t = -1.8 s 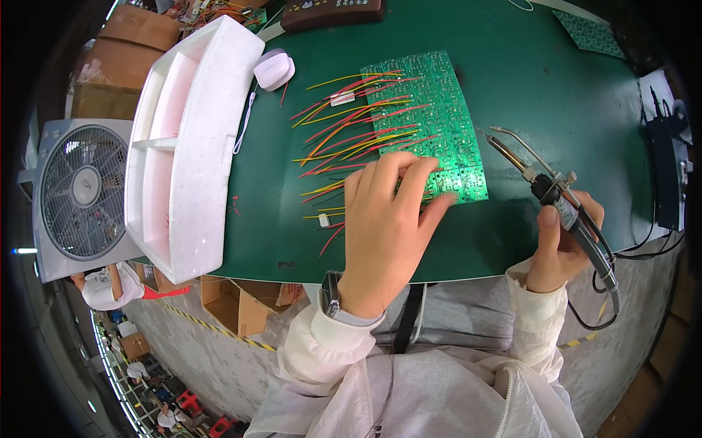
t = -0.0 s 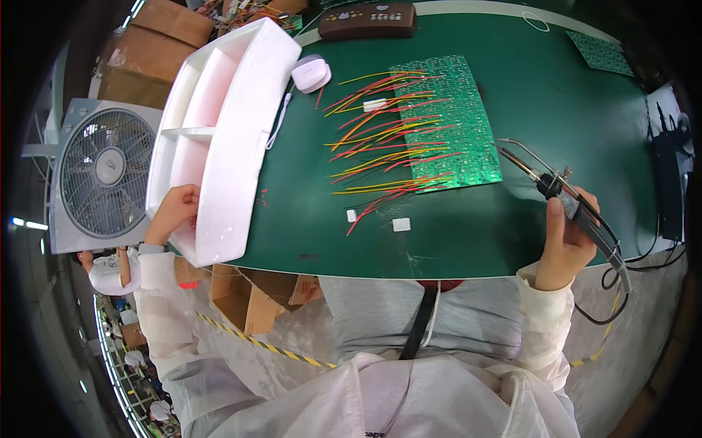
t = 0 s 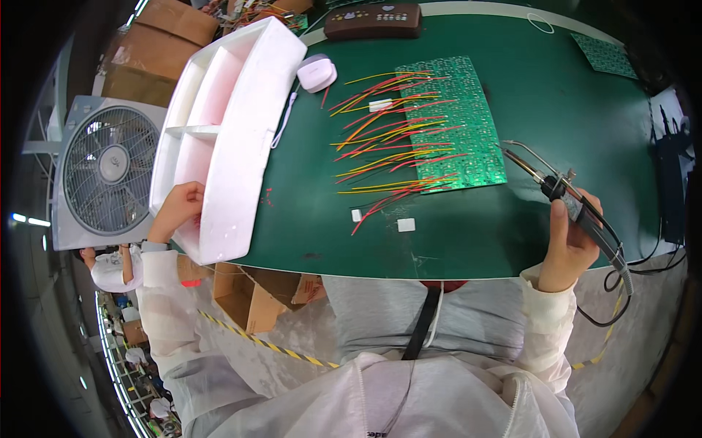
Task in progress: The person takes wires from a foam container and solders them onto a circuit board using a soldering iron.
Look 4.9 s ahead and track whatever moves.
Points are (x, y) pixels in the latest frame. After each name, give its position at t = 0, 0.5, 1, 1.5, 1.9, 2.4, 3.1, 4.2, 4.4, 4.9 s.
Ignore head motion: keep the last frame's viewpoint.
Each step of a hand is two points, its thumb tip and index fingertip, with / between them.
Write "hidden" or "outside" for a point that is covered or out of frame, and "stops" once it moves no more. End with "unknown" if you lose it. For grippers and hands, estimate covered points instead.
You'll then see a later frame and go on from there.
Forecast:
soldering iron with solder feeder: (568, 199) (568, 198) (569, 219) (563, 232) (559, 233) (559, 232) (554, 240) (561, 247) (572, 227) (586, 205)
green circuit board panel with wires: (451, 124) (451, 124) (451, 124) (451, 124) (451, 124) (451, 124) (451, 124) (451, 124) (451, 124) (459, 149)
thin black wire: hidden (372, 198) (468, 187) (468, 189) (468, 189) (468, 189) (469, 188) (470, 188) (469, 188) hidden
left hand: (205, 204)/(210, 196) (354, 203)/(350, 196) (455, 193)/(457, 185) (454, 193)/(457, 187) (453, 193)/(455, 186) (452, 193)/(456, 185) (454, 190)/(459, 184) (456, 192)/(458, 187) (454, 191)/(458, 186) (465, 221)/(468, 212)
right hand: (556, 202)/(570, 191) (559, 203)/(574, 191) (558, 221)/(573, 210) (556, 231)/(568, 225) (550, 232)/(565, 228) (550, 232)/(564, 228) (540, 242)/(561, 232) (549, 259)/(573, 246) (572, 236)/(584, 225) (575, 212)/(592, 204)

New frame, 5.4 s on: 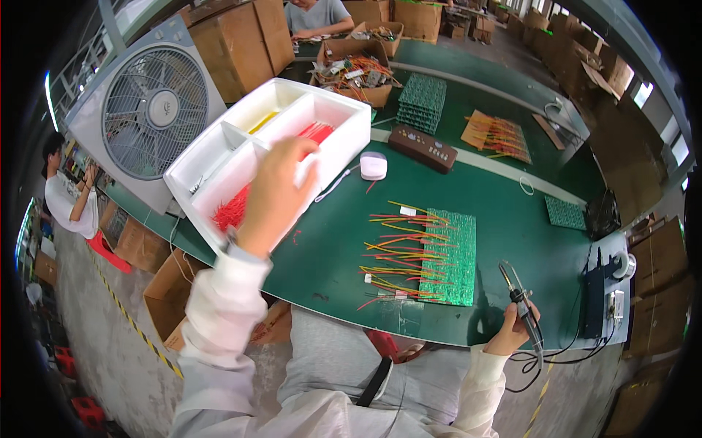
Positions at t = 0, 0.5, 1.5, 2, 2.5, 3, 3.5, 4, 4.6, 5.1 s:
soldering iron with solder feeder: (522, 307) (524, 302) (504, 286) (526, 283) (521, 257) (514, 258) (513, 258) (512, 255) (512, 255) (536, 247)
left hand: (312, 165)/(311, 151) (221, 170)/(220, 165) (391, 172)/(389, 170) (457, 222)/(455, 218) (452, 233)/(452, 229) stops
right hand: (512, 306)/(525, 302) (516, 303)/(527, 298) (498, 286)/(504, 280) (526, 278)/(529, 277) (512, 256)/(522, 256) (504, 258)/(516, 257) (504, 257)/(514, 256) (503, 255)/(515, 252) (502, 255)/(515, 252) (532, 245)/(538, 244)

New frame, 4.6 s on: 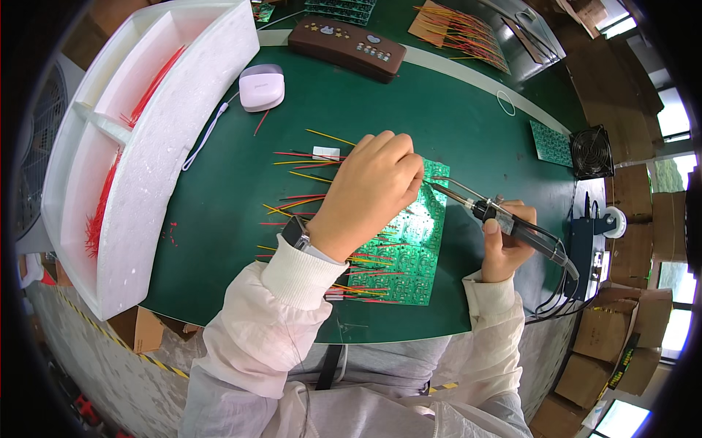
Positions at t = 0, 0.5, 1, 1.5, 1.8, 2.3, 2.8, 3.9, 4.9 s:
soldering iron with solder feeder: (500, 219) (533, 207) (536, 224) (538, 245) (532, 239) (518, 239) (512, 252) (497, 251) (497, 251)
thin black wire: (421, 178) (422, 174) (384, 152) stops
thin black wire: hidden hidden hidden hidden hidden (408, 183) (413, 205) (405, 204) (405, 203)
left hand: (409, 180)/(408, 179) (412, 177)/(410, 177) (56, 145)/(58, 132) (81, 159)/(78, 157) (66, 151)/(66, 150) (386, 181)/(384, 178) (407, 206)/(404, 201) stops
right hand: (487, 220)/(502, 211) (529, 206)/(534, 200) (544, 229)/(536, 210) (545, 250)/(538, 231) (538, 249)/(532, 227) (525, 247)/(525, 233) (517, 256)/(517, 243) (504, 250)/(502, 241) (508, 251)/(503, 242)

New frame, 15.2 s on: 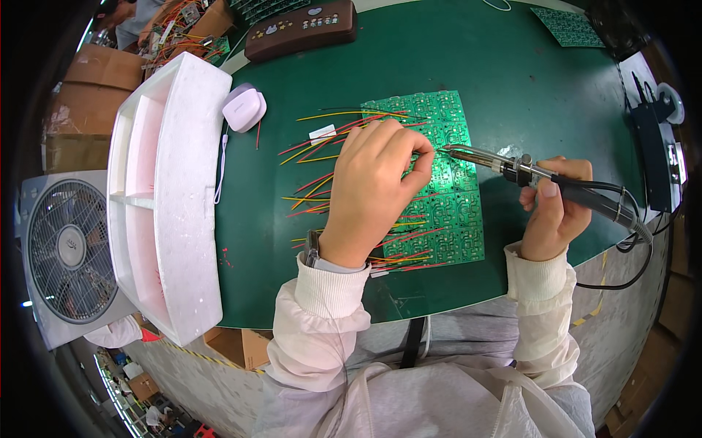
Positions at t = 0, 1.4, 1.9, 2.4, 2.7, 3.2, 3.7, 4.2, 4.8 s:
soldering iron with solder feeder: (536, 176) (550, 170) (557, 138) (545, 141) (535, 155) (541, 158) (523, 165) (520, 169) (520, 172)
thin black wire: (422, 153) (420, 148) (407, 135) stops
left hand: (418, 156)/(420, 156) (419, 153)/(415, 150) (410, 142)/(404, 137) (413, 144)/(407, 140) stops
right hand: (546, 174)/(546, 170) (553, 171)/(560, 159) (567, 147)/(566, 132) (537, 149)/(550, 137) (530, 163)/(540, 152) (538, 164)/(545, 151) (519, 172)/(528, 159) (515, 172)/(527, 159) (514, 177)/(526, 163)

